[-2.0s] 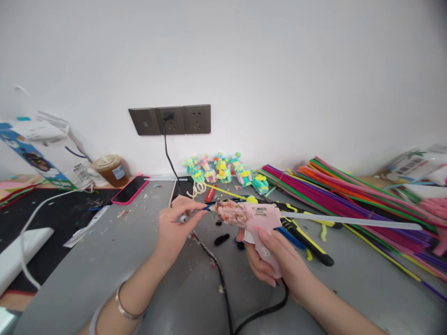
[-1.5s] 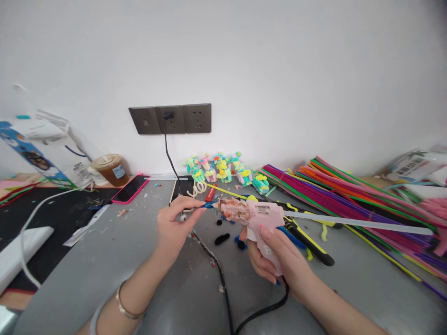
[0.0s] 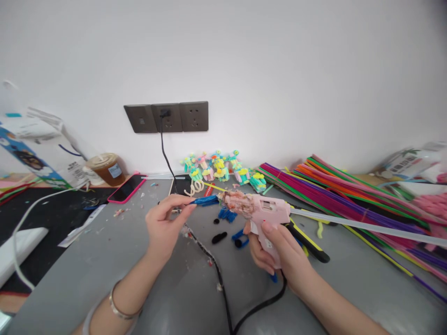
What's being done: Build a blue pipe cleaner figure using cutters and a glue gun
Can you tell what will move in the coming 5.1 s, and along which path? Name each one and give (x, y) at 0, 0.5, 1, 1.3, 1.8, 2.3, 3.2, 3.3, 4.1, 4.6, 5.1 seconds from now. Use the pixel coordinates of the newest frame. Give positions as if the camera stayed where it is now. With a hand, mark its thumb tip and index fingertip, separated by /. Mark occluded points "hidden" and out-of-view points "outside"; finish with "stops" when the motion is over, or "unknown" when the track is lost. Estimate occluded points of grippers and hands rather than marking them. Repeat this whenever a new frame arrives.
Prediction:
pink hot glue gun: (267, 216) (271, 216) (283, 208) (284, 192) (269, 185) (278, 185) (169, 252) (164, 243) (143, 235) stops
folded blue pipe cleaner piece: (205, 200) (206, 200) (211, 202) (216, 208) (175, 180) (163, 174) (172, 179) (176, 181) (196, 195) (214, 211) (224, 224)
folded blue pipe cleaner piece: (274, 277) (274, 277) (274, 277) (274, 277) (274, 277) (274, 277) (274, 277) (274, 277) (274, 277) (272, 267) (258, 224)
left hand: (194, 203)/(192, 204) (194, 203)/(193, 203) (199, 207)/(201, 206) (204, 212)/(207, 212) (167, 187)/(164, 187) (154, 180)/(151, 182) (162, 182)/(158, 182) (164, 185)/(161, 184) (181, 198)/(178, 197) (203, 210)/(198, 211) (209, 220)/(206, 219)
right hand: (262, 220)/(244, 235) (267, 220)/(244, 231) (289, 212)/(266, 236) (281, 191)/(268, 211) (266, 186)/(267, 203) (277, 187)/(268, 204) (185, 263)/(184, 242) (177, 255)/(177, 235) (181, 258)/(173, 227) (269, 259)/(270, 259) (245, 219)/(254, 216)

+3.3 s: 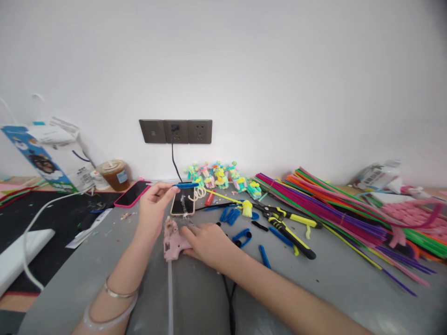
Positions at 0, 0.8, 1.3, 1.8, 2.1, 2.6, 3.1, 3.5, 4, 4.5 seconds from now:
pink hot glue gun: (173, 242) (157, 233) stops
folded blue pipe cleaner piece: (186, 185) (204, 198) (220, 211) (228, 222) (231, 228) (231, 236) stops
folded blue pipe cleaner piece: (265, 257) (265, 257) (269, 260) (258, 215) (252, 212) (243, 223) (239, 226) (237, 227) stops
left hand: (177, 188)/(173, 188) (192, 200)/(188, 199) (211, 210)/(206, 211) (216, 219)/(213, 219) (220, 223)/(219, 224) (223, 229)/(220, 231) stops
right hand: (183, 255)/(183, 237) (189, 255)/(182, 227) (266, 257)/(267, 257) (246, 217)/(253, 216) (240, 210)/(244, 211) (235, 225)/(232, 223) (229, 227)/(232, 225) (228, 229)/(231, 227) stops

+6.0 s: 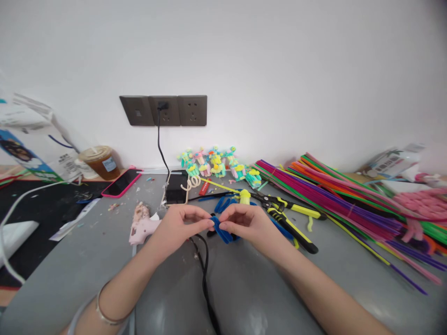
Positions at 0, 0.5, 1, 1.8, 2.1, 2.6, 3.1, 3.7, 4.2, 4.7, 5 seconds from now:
folded blue pipe cleaner piece: (220, 229) (219, 228) (219, 227) (216, 217) (219, 215) (217, 219) (217, 220) (216, 221) (218, 220) stops
folded blue pipe cleaner piece: (223, 228) (221, 226) (221, 225) (218, 215) (220, 212) (219, 217) (218, 218) (218, 218) (220, 218) stops
left hand: (214, 222)/(213, 226) (213, 222)/(213, 226) (213, 221)/(213, 225) (206, 217)/(208, 215) (210, 220)/(209, 207) (213, 224)/(211, 216) (213, 225)/(213, 218) (212, 224)/(212, 220) (211, 222)/(211, 218) (206, 219)/(210, 216) (207, 219)/(211, 217)
right hand: (216, 226)/(221, 225) (216, 226)/(222, 225) (216, 225)/(221, 225) (224, 218)/(220, 222) (223, 216)/(224, 217) (220, 221)/(224, 220) (219, 221)/(224, 221) (222, 221)/(221, 222) (224, 220)/(226, 222) (229, 216)/(227, 216) (229, 217)/(228, 218)

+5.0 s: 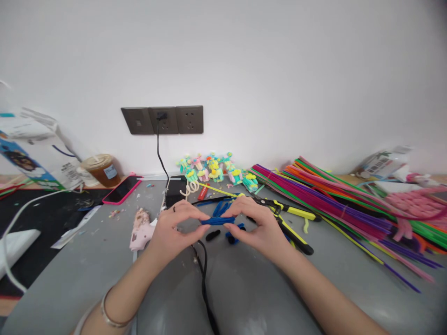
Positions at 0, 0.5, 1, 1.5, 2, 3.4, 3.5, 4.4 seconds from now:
right hand: (226, 221)/(225, 222) (226, 220)/(226, 224) (227, 218)/(225, 219) (224, 220)/(224, 222) (227, 216)/(226, 214) (223, 220)/(220, 214) (222, 222)/(219, 215) (223, 219)/(221, 219)

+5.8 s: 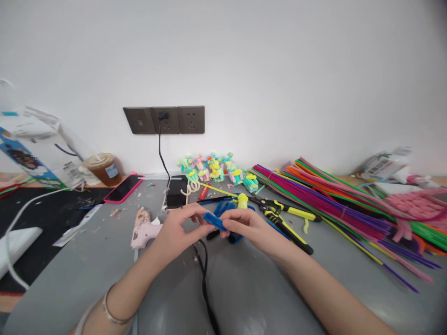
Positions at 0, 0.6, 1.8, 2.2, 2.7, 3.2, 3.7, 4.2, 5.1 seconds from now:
pink hot glue gun: (143, 234) (143, 234) (222, 188) (254, 196) (243, 209) (239, 211) (241, 211) (243, 210) (246, 206)
folded blue pipe cleaner piece: (213, 221) (212, 225) (129, 175) (195, 203) (194, 209) (196, 211) (195, 210) (194, 209) (195, 204)
folded blue pipe cleaner piece: (214, 219) (213, 223) (128, 171) (195, 200) (194, 206) (196, 208) (195, 208) (194, 206) (195, 201)
left hand: (212, 224)/(212, 222) (212, 227)/(214, 225) (127, 178)/(125, 176) (193, 206)/(194, 200) (196, 211)/(199, 207) (194, 214)/(201, 209) (194, 213)/(200, 209) (196, 210)/(198, 206) (193, 206)/(194, 202)
right hand: (221, 222)/(218, 233) (220, 225)/(218, 226) (218, 194)/(219, 206) (253, 196)/(237, 206) (240, 218)/(236, 239) (235, 220)/(230, 237) (234, 220)/(232, 237) (235, 218)/(236, 235) (239, 213)/(240, 233)

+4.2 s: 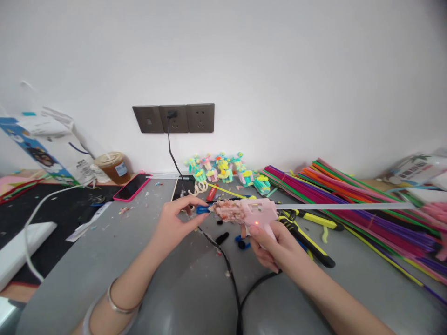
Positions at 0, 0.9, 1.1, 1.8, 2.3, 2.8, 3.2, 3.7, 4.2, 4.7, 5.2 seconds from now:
pink hot glue gun: (257, 216) (261, 212) (262, 212) (267, 206) (264, 210) (262, 211) (263, 209) (265, 207) (280, 203) (287, 210) (85, 233)
left hand: (205, 212)/(207, 208) (202, 208)/(202, 203) (201, 209)/(201, 203) (199, 208)/(198, 203) (204, 210)/(203, 204) (204, 209)/(204, 204) (201, 209)/(201, 203) (200, 207)/(198, 202) (203, 207)/(203, 203) (203, 207)/(202, 204) (208, 212)/(207, 209)
right hand: (248, 224)/(247, 241) (253, 219)/(252, 239) (254, 218)/(255, 237) (258, 212)/(249, 223) (257, 217)/(246, 230) (254, 218)/(248, 235) (256, 216)/(250, 233) (256, 212)/(256, 228) (277, 204)/(264, 225) (285, 210)/(264, 244) (90, 269)/(114, 221)

